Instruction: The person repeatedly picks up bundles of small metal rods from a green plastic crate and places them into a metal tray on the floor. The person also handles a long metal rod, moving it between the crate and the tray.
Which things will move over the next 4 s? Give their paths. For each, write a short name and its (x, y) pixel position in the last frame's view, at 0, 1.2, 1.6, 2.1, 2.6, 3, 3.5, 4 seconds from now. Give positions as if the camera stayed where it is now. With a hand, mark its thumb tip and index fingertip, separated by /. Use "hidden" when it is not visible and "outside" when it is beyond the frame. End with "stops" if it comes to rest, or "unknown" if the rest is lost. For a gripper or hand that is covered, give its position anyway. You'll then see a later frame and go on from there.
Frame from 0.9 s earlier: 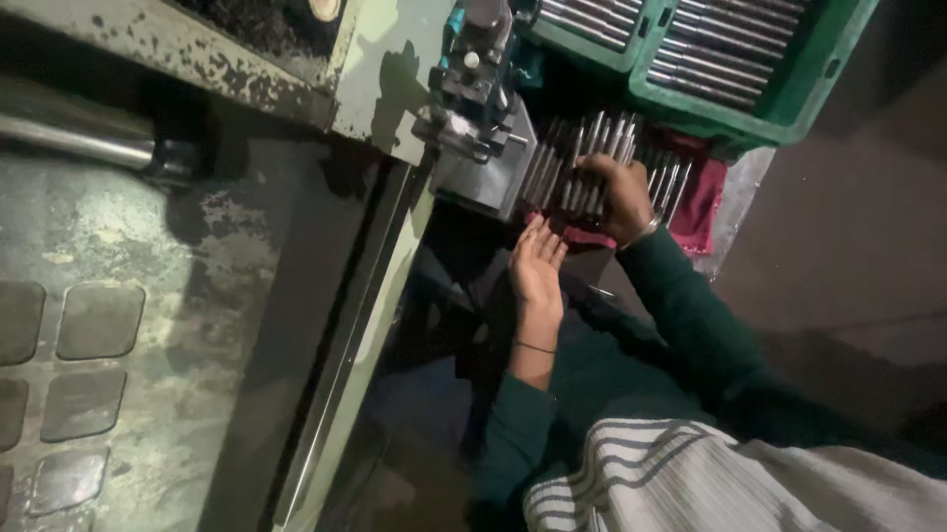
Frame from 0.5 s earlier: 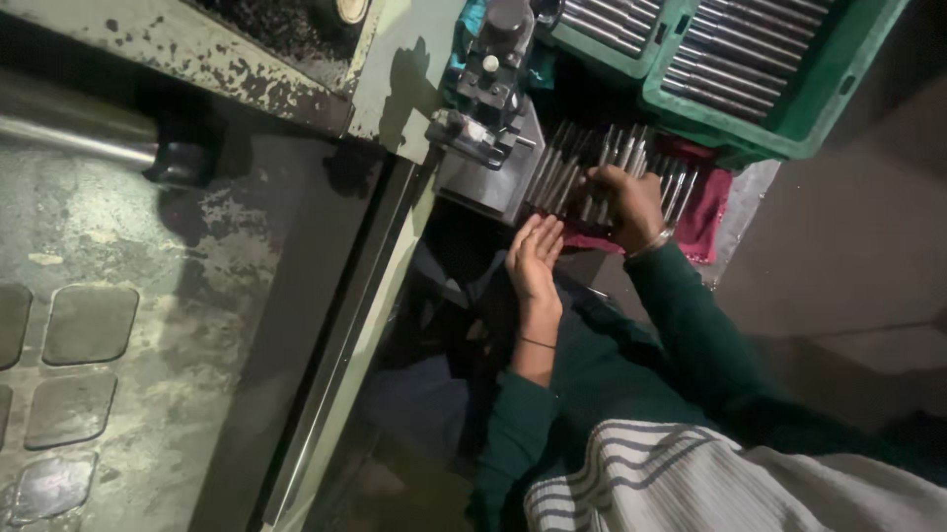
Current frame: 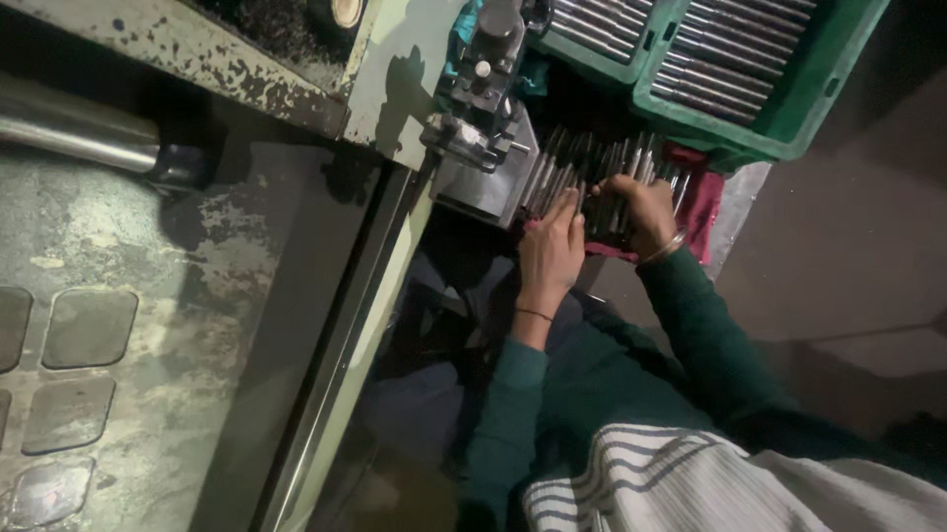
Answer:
bundle of small metal rods: (629, 182) (605, 164) (629, 181) (635, 182) (631, 179) (632, 184) (647, 190) (647, 191)
small metal rod: hidden hidden (563, 183) (579, 195) (578, 190) (574, 191) hidden hidden
left hand: (580, 214)/(576, 188) (567, 223)/(568, 198) (570, 219)/(570, 184) (568, 218)/(564, 192) (569, 223)/(561, 203) (554, 231)/(557, 216) (540, 231)/(548, 213) (544, 234)/(549, 217)
right hand: (612, 183)/(606, 186) (592, 164)/(580, 169) (612, 178)/(604, 184) (626, 169)/(618, 176) (616, 168)/(609, 176) (622, 176)/(624, 179) (624, 183)/(623, 185) (625, 183)/(627, 187)

